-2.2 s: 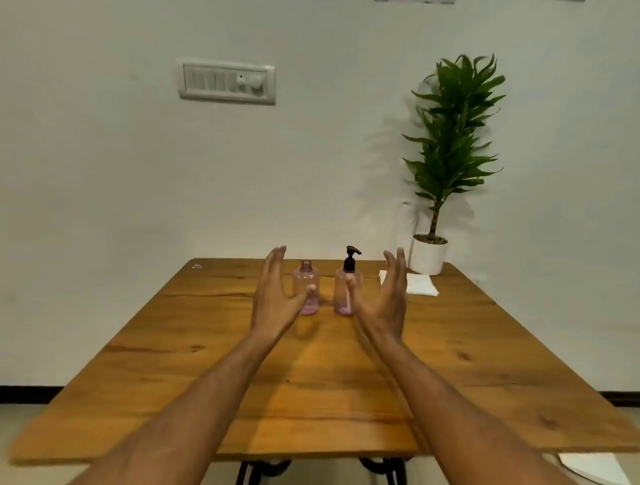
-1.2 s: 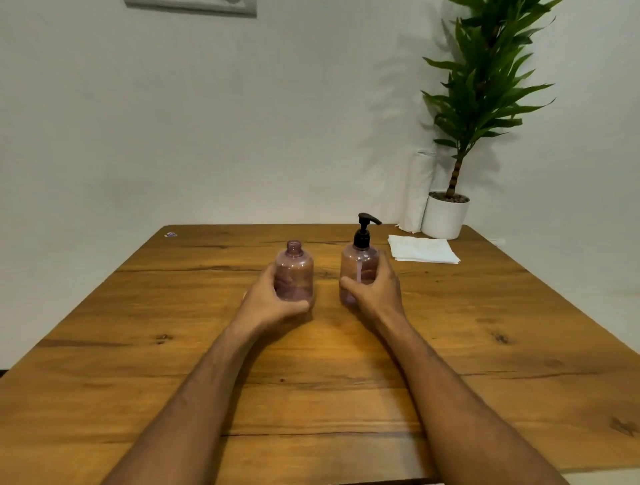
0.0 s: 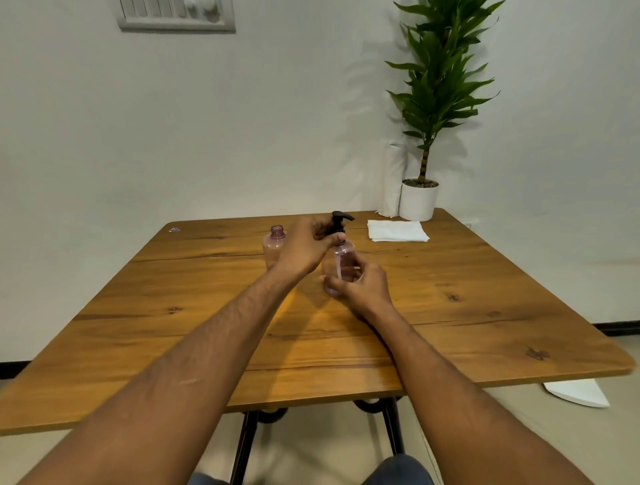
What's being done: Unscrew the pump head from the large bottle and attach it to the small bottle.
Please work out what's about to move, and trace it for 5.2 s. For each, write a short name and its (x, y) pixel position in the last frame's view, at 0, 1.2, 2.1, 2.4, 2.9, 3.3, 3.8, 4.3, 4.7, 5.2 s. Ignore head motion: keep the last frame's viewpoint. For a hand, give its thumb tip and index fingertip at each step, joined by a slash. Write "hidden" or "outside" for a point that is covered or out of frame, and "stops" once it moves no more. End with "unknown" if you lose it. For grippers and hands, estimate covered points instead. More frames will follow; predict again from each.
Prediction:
translucent pink plastic bottle: (275, 250) (275, 250) (275, 250) (275, 250) (275, 250) (275, 250) (275, 250) (275, 250) (275, 250) (275, 275)
translucent pink plastic bottle: (339, 266) (340, 265) (342, 265) (341, 267) (337, 267) (339, 266) (339, 265) (338, 263) (332, 280) (332, 280)
black pump head with tube: (338, 223) (340, 224) (342, 221) (340, 227) (340, 221) (340, 223) (345, 202) (356, 182) (356, 153) (299, 178)
left hand: (341, 239)/(342, 225) (345, 239)/(331, 217) (351, 238)/(337, 209) (360, 248)/(334, 223) (351, 270)/(335, 245) (352, 271)/(333, 244) (356, 270)/(337, 245) (355, 270)/(333, 238) (299, 259)/(249, 220) (302, 290)/(276, 262)
right hand: (321, 278)/(339, 254) (320, 276)/(341, 252) (321, 275)/(340, 253) (322, 275)/(338, 252) (330, 225)/(343, 221) (337, 233)/(359, 195) (340, 212)/(347, 192) (346, 191)/(353, 178) (344, 162)/(353, 149) (289, 190)/(295, 177)

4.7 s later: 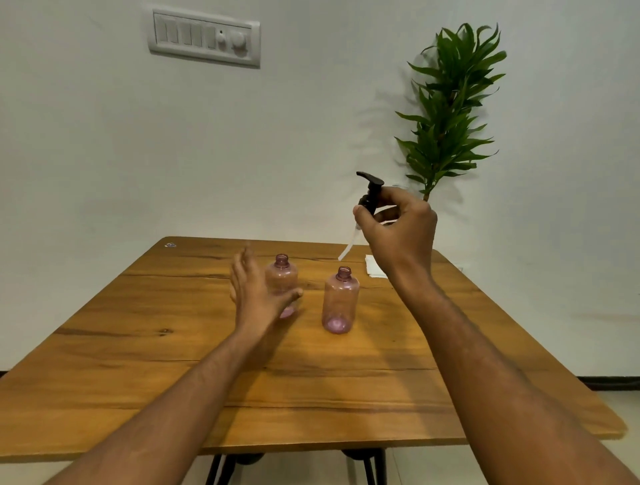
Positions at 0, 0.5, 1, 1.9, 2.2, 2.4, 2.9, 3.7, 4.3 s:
translucent pink plastic bottle: (282, 286) (281, 308) (281, 314) stops
black pump head with tube: (371, 197) (314, 214) (291, 269) (289, 268) (289, 269) (290, 266) (289, 270) stops
left hand: (301, 291)/(254, 246) (301, 323)/(277, 292) (302, 329)/(281, 300) stops
right hand: (360, 204)/(369, 193) (303, 225)/(309, 213) (278, 286)/(280, 275) (286, 276)/(286, 265) (291, 278)/(288, 264) (275, 277)/(293, 278) (266, 276)/(290, 273) (275, 278)/(289, 272) (285, 265)/(297, 274)

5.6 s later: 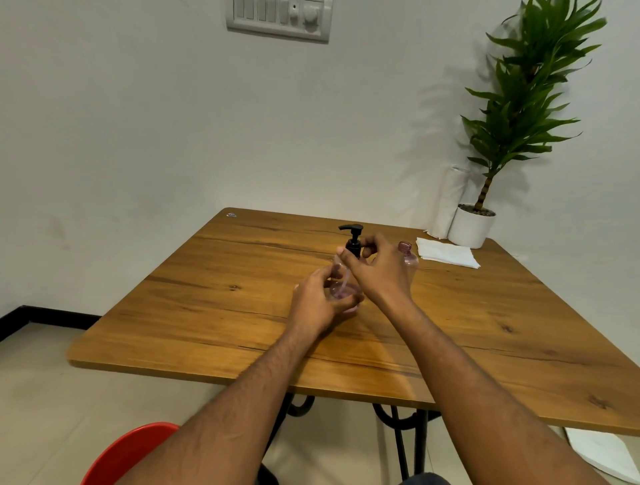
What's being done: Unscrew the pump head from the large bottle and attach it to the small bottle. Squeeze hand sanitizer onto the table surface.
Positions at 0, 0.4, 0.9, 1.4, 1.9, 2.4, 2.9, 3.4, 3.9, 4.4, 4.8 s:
translucent pink plastic bottle: (345, 281) (345, 279) (345, 279) (347, 277) (471, 296) (492, 300) (488, 306) (488, 306) (488, 306) (483, 301) (479, 298)
translucent pink plastic bottle: (406, 264) (406, 264) (406, 264) (406, 264) (406, 264) (406, 264) (399, 272) (204, 262) (150, 278) (181, 280) (181, 280)
black pump head with tube: (354, 241) (354, 238) (355, 238) (354, 240) (502, 253) (519, 260) (520, 260) hidden hidden hidden (486, 255)
left hand: (356, 293)/(341, 265) (359, 294)/(339, 266) (357, 294)/(339, 268) (350, 298)/(336, 269) (482, 321)/(477, 282) (489, 342)/(477, 280) (397, 295)/(377, 251) (214, 289)/(197, 251) (170, 304)/(140, 266) (341, 313)/(349, 286) (357, 308)/(357, 288)
right hand: (341, 246)/(357, 241) (350, 240)/(359, 233) (344, 241)/(356, 240) (352, 286)/(369, 264) (487, 301)/(511, 279) (502, 305)/(524, 295) (399, 290)/(425, 255) (207, 285)/(223, 238) (159, 305)/(174, 251) (476, 258)/(516, 233) (486, 272)/(510, 234)

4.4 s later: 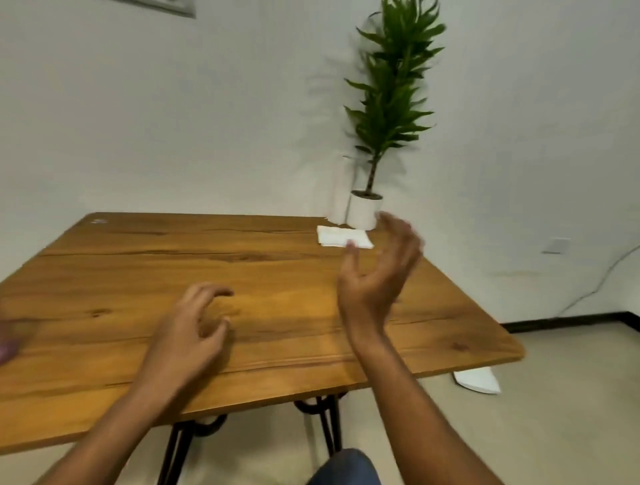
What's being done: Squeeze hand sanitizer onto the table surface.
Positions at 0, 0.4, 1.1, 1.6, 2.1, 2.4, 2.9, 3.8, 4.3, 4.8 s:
translucent pink plastic bottle: (375, 278) (372, 275) (321, 269) (313, 271) (312, 271) (312, 272) (312, 271) (310, 271) (349, 271) (397, 276)
black pump head with tube: hidden (367, 237) (331, 230) (319, 233) (319, 234) (318, 234) (318, 231) (318, 232) (363, 234) (411, 241)
left hand: (230, 319)/(235, 289) (251, 309)/(251, 287) (251, 308)/(251, 288) (249, 306)/(231, 284) (247, 305)/(220, 286) stops
right hand: (352, 243)/(382, 216) (369, 253)/(384, 216) (310, 252)/(336, 207) (294, 261)/(324, 216) (294, 261)/(322, 219) (295, 259)/(321, 220) (295, 260)/(324, 214) (293, 262)/(323, 216) (330, 269)/(361, 241) (379, 269)/(423, 245)

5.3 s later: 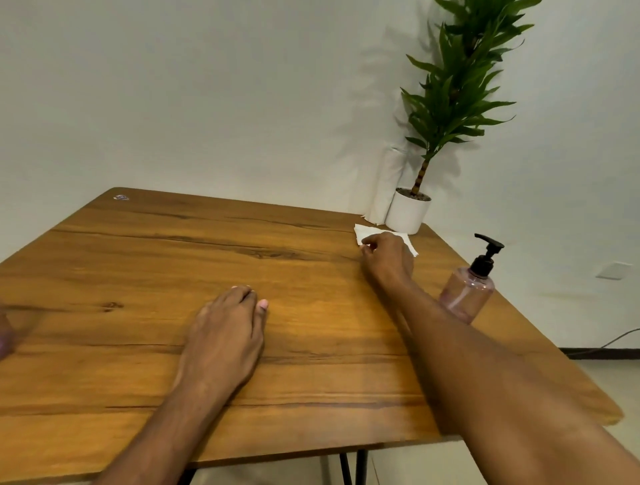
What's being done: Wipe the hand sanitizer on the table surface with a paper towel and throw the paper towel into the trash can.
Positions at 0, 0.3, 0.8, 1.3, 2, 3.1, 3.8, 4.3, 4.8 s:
white paper towel sheet: (383, 237) (368, 237) (367, 236) (368, 217) (260, 330) (202, 298) (185, 265) (253, 266) (362, 290)
left hand: (263, 302)/(257, 293) (262, 302)/(256, 293) (265, 302)/(258, 293) (266, 301)/(259, 290) (261, 301)/(258, 291) (191, 304)/(184, 274) (208, 292)/(178, 258) (211, 292)/(191, 266) (201, 293)/(187, 270)
right hand: (366, 246)/(365, 239) (380, 248)/(378, 240) (382, 247)/(382, 233) (392, 211)/(392, 200) (317, 309)/(312, 306) (218, 311)/(205, 288) (192, 282)/(183, 261) (251, 273)/(247, 255) (347, 287)/(347, 268)

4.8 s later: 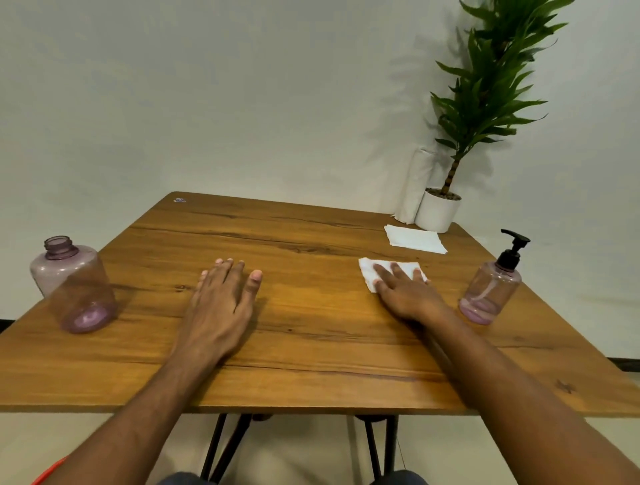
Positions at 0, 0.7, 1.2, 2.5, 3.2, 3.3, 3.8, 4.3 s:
white paper towel sheet: (392, 275) (392, 281) (354, 265) (337, 275) (305, 340) (308, 349) (279, 383) outside
left hand: (257, 275)/(241, 259) (258, 278)/(241, 263) (259, 278)/(240, 262) (252, 273)/(248, 290) (270, 294)/(268, 290) (273, 309)/(276, 302) (258, 368)/(261, 351) outside
right hand: (377, 279)/(378, 263) (376, 284)/(376, 267) (340, 270)/(340, 256) (316, 279)/(314, 262) (310, 337)/(291, 324) (316, 343)/(300, 335) (300, 358)/(296, 346) outside

